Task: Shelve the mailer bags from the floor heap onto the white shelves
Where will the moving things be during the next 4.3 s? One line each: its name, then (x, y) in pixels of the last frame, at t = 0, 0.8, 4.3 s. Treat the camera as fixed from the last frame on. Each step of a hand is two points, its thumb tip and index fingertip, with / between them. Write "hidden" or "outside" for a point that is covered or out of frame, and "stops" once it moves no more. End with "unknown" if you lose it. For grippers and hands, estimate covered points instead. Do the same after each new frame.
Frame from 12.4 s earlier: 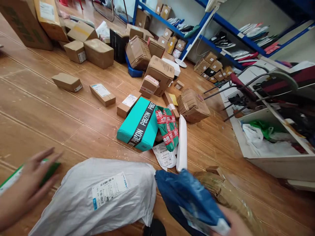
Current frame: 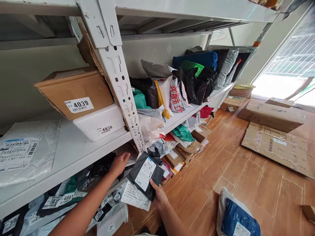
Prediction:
small white printed mailer: (134, 195) (86, 201) hidden
small black mailer with label: (146, 175) (108, 192) hidden
left hand: (129, 155)/(130, 155) (74, 234)/(99, 199) outside
right hand: (150, 179)/(148, 177) (125, 178)/(127, 170) unknown

